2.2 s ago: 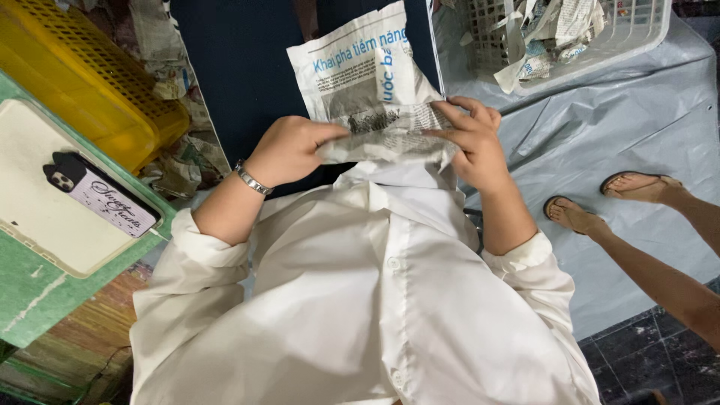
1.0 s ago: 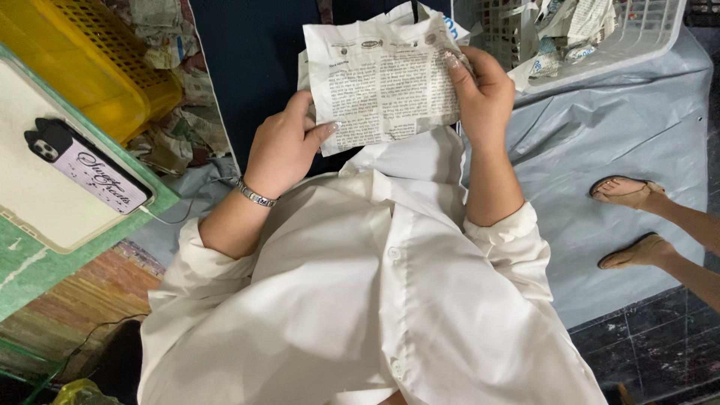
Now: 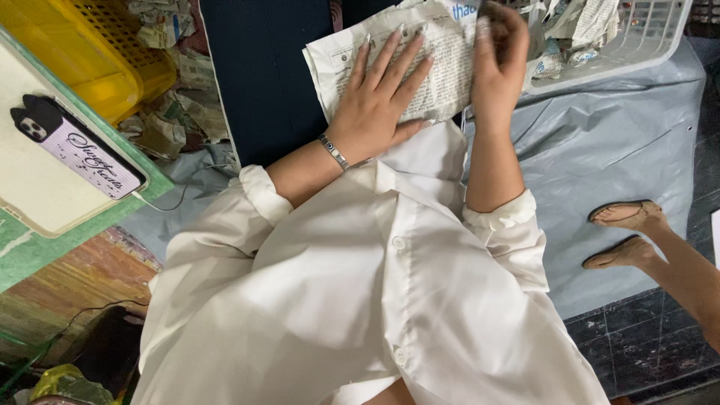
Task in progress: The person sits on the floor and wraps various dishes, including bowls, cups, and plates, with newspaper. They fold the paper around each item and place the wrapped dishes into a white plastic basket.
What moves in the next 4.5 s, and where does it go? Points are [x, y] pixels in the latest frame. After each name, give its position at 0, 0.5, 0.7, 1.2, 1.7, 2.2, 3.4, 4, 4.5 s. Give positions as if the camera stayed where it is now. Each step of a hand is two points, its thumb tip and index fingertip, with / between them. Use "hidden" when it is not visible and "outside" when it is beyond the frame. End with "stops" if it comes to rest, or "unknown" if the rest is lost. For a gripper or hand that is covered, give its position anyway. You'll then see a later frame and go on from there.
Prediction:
folded newspaper sheet with blue headline: [394, 65] [415, 60] [452, 56] [407, 79] [407, 73] [418, 73] [410, 71] outside outside
left hand: [426, 126]/[430, 57] [445, 104]/[437, 35] [419, 131]/[435, 80] [412, 112]/[387, 35] [392, 162]/[416, 127] [377, 99]/[419, 76] [391, 65]/[362, 7] outside outside
right hand: [481, 33]/[496, 10] [455, 90]/[452, 87] [489, 81]/[483, 73] [425, 129]/[410, 110] [405, 145]/[400, 114] [462, 112]/[447, 98] [431, 76]/[451, 80] outside outside

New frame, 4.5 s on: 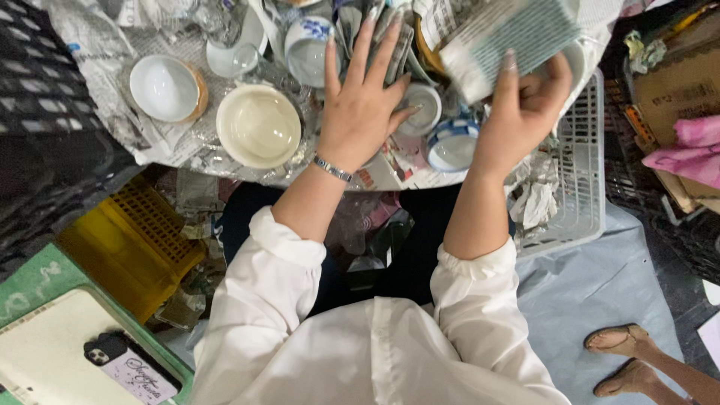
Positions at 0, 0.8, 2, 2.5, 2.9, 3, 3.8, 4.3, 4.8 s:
folded newspaper sheet with blue headline: [509, 43] [412, 47] [401, 13] stops
crumpled torn newspaper sheet with photo: hidden hidden hidden hidden outside outside [367, 78] [376, 81] [376, 73]
left hand: [413, 104]/[404, 81] [368, 70]/[377, 45] [381, 75]/[380, 28] [387, 64]/[391, 29] [369, 65]/[356, 9] [360, 66]/[345, 6] [365, 112]/[322, 39] [370, 116]/[327, 39] [288, 86]/[318, 61]
right hand: [510, 62]/[543, 47] [410, 72]/[443, 11] [404, 59]/[417, 2] unknown

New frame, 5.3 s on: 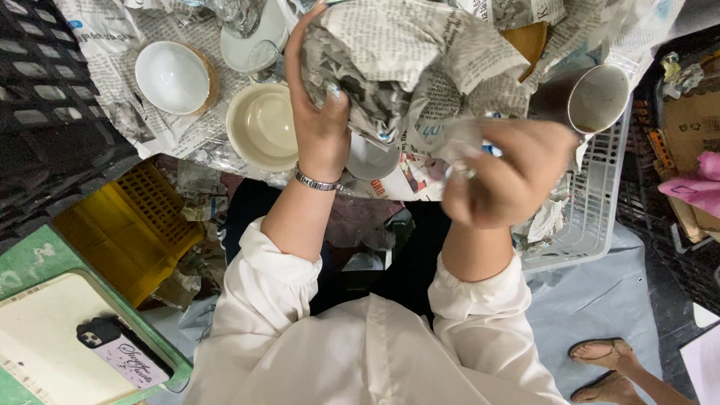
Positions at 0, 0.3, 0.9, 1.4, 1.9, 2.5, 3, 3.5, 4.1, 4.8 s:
crumpled torn newspaper sheet with photo: [411, 65] [404, 65] [408, 94] [424, 91] [402, 70] [379, 67] [379, 94] [421, 246] [441, 300] [410, 302]
left hand: [336, 101]/[314, 27] [325, 88]/[316, 31] [355, 84]/[363, 44] [347, 73]/[354, 41] [315, 67]/[339, 77] [243, 82]/[215, 51] [258, 85]/[244, 54] [329, 189]/[336, 165] [427, 343]/[441, 316] [349, 263]/[363, 266]
right hand: [463, 140]/[473, 133] [423, 106]/[458, 86] [429, 112]/[456, 52] [373, 137]/[493, 82] [395, 154]/[490, 76] [506, 49]/[629, 5] [492, 44]/[516, 12] [507, 255]/[530, 186] [458, 293]/[471, 284] [463, 340]/[455, 301]

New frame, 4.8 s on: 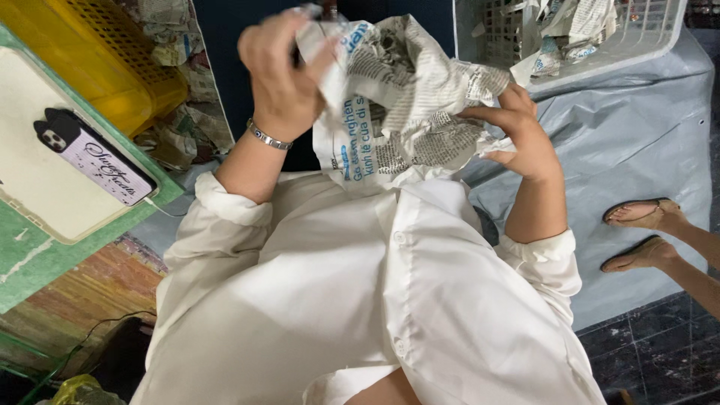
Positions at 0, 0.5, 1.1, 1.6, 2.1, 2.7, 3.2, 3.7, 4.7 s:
crumpled torn newspaper sheet with photo: [405, 104] [411, 106] [418, 107] [448, 92] [436, 96] [434, 91] [433, 100] [427, 85] [400, 81]
left hand: [325, 45]/[335, 26] [359, 40]/[376, 28] [408, 62]/[416, 50] [413, 102]/outside [409, 60]/[384, 7] [438, 76]/[432, 20] [432, 88]/[427, 37] [418, 130]/[438, 48] [353, 60]/[364, 28]
right hand: [471, 162]/[463, 115] [539, 214]/[563, 117] [487, 19]/outside [516, 21]/[514, 11] [515, 71]/[511, 62] [517, 71]/[515, 63] [519, 62]/[539, 26] [574, 29]/outside [467, 106]/[479, 76]

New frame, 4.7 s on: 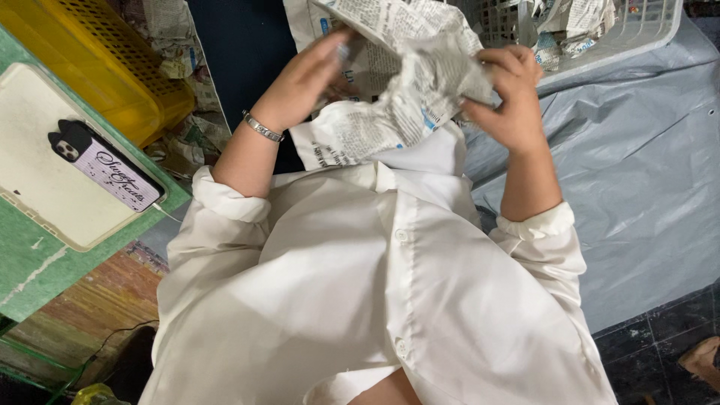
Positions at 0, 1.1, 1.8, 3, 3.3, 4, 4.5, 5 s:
crumpled torn newspaper sheet with photo: [394, 84] [403, 60] [379, 67] [385, 107] [394, 91] [404, 113] [388, 107] [401, 90]
left hand: [346, 66]/[356, 35] [355, 116]/[372, 86] [345, 109]/[346, 129] [353, 122]/[372, 108] [329, 148]/[348, 121] [350, 139]/[360, 117] [343, 122]/[358, 96] [338, 135]/[324, 53]
right hand: [463, 104]/[473, 74] [487, 34]/[481, 18] [533, 96]/[500, 28] [458, 140]/[462, 126] [451, 143]/[461, 118] [428, 141]/[425, 117] [433, 147]/[436, 90] [463, 107]/[505, 51]

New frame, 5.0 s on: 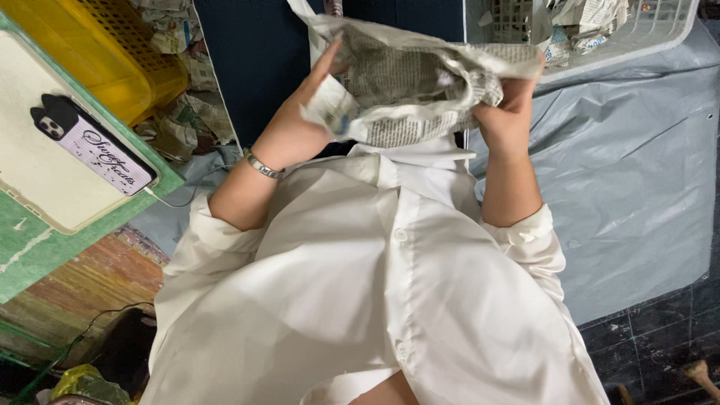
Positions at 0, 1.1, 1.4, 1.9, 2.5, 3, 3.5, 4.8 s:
crumpled torn newspaper sheet with photo: [411, 81] [418, 42] [410, 39] [411, 39] [422, 34] [424, 31] [418, 32] [396, 55]
left hand: [343, 124]/[334, 37] [434, 102]/[430, 29] [437, 100]/[421, 19] [442, 72]/outside [446, 67]/outside [435, 72]/[398, 5] [444, 81]/[456, 1] [431, 73]/[425, 20]
right hand: [472, 103]/[518, 47] [505, 23]/outside [512, 5]/outside [541, 62]/[535, 40] [490, 52]/[488, 33] [509, 44]/[502, 29] [499, 51]/[500, 34] [421, 109]/[508, 40]

